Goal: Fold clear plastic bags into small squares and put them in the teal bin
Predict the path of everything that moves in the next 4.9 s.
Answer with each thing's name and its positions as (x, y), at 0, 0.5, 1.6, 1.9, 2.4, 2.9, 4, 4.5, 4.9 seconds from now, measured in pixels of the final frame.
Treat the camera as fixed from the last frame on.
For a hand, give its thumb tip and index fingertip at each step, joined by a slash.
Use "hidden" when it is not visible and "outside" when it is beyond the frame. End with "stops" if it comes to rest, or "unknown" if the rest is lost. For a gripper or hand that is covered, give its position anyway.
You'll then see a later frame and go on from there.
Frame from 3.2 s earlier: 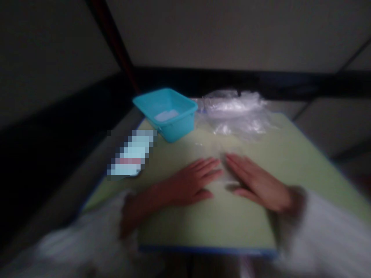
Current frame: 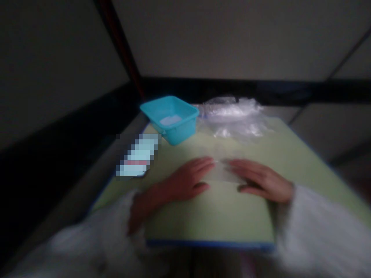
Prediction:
clear plastic bag: (221, 164) (221, 165) (223, 164) (222, 161) (227, 175) (225, 178) (216, 183) (218, 181) (218, 180)
left hand: (209, 188)/(215, 167) (204, 181)/(210, 171) (206, 183)/(210, 173) (203, 171)/(207, 172) (207, 166)/(202, 168) (210, 182)/(205, 161) (191, 157)/(190, 147) (208, 178)/(212, 164) (220, 205)/(228, 178)
right hand: (240, 193)/(230, 174) (244, 184)/(240, 184) (245, 178)/(240, 178) (249, 170)/(244, 171) (248, 161)/(252, 166) (241, 159)/(245, 164) (237, 199)/(224, 163) (236, 196)/(223, 164) (242, 199)/(238, 194)

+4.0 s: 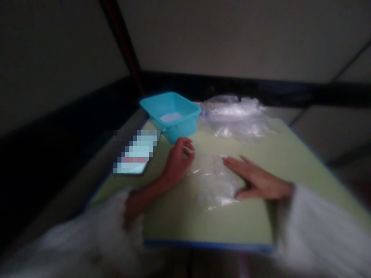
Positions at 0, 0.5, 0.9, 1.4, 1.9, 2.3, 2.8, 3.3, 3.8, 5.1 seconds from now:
left hand: (192, 155)/(191, 146) (208, 177)/(212, 163) (220, 205)/(228, 178) (220, 206)/(229, 182) unknown
right hand: (237, 199)/(224, 162) (236, 196)/(224, 163) (243, 199)/(238, 194) (243, 200)/(243, 203) (241, 201)/(241, 205) (240, 201)/(241, 206) (240, 201)/(241, 206) (242, 201)/(238, 205) (244, 202)/(237, 207) (240, 193)/(250, 189)

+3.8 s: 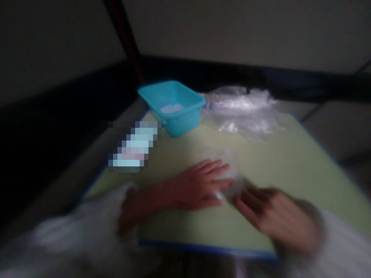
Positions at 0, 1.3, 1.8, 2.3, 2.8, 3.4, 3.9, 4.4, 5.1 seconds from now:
left hand: (222, 206)/(233, 183) (221, 206)/(234, 182) (223, 201)/(230, 169) (214, 188)/(215, 158) (201, 149)/(205, 158) (207, 157)/(207, 168) (206, 158)/(207, 169) (206, 158)/(207, 169) (202, 153)/(203, 166)
right hand: (248, 203)/(240, 208) (244, 193)/(255, 189) (241, 187)/(233, 164) (232, 192)/(227, 156) (250, 197)/(243, 195) (250, 203)/(247, 209) (250, 204)/(245, 206) (255, 199)/(243, 201) (246, 192)/(235, 189)

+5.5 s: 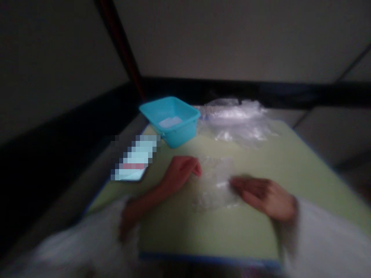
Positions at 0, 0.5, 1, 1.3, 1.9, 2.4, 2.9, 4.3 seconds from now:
clear plastic bag: (215, 183) (212, 181) (216, 169) (215, 167) (214, 167) (215, 167) (213, 167) (218, 169)
left hand: (198, 160)/(200, 174) (197, 160)/(198, 173) (192, 159)/(193, 168) (193, 160)/(192, 163) (194, 164)/(193, 161) (196, 164)/(194, 163) (195, 163)/(194, 164) (221, 183)/(212, 160)
right hand: (243, 196)/(231, 192) (243, 192)/(232, 191) (238, 172)/(244, 178) (235, 168)/(237, 159) (234, 164)/(237, 155) (237, 162)/(236, 157) (219, 183)/(222, 160) (222, 183)/(226, 159)

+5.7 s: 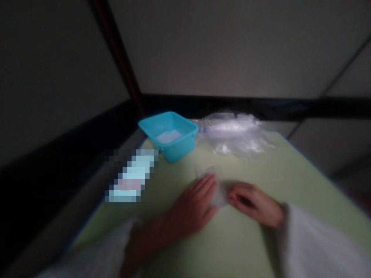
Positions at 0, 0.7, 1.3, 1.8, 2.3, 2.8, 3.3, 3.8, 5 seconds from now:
left hand: (214, 208)/(218, 184) (216, 213)/(214, 182) (217, 223)/(213, 202) (208, 198)/(212, 202) (207, 190)/(207, 196) (205, 184)/(203, 173) (206, 185)/(203, 169) (204, 186)/(204, 169) (211, 193)/(215, 176)
right hand: (231, 200)/(234, 206) (233, 205)/(233, 209) (235, 207)/(230, 212) (233, 204)/(228, 199) (227, 186)/(227, 182) (222, 178)/(223, 169) (223, 178)/(224, 171) (225, 174)/(228, 169) (212, 201)/(213, 174)

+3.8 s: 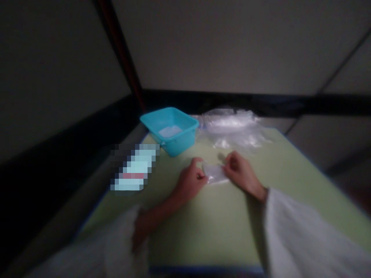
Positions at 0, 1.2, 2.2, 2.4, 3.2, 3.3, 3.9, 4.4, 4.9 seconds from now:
left hand: (204, 179)/(204, 163) (210, 185)/(214, 169) (200, 181)/(211, 175) (204, 183)/(211, 175) (210, 176)/(207, 161) (211, 177)/(210, 164) (211, 179)/(210, 165) (211, 178)/(210, 160) (210, 179)/(209, 161)
right hand: (224, 168)/(226, 163) (211, 192)/(212, 168) (222, 183)/(223, 188) (223, 181)/(224, 186) (226, 170)/(233, 163) (226, 169)/(234, 164) (222, 177)/(218, 168) (223, 176)/(218, 163) (222, 180)/(218, 166)

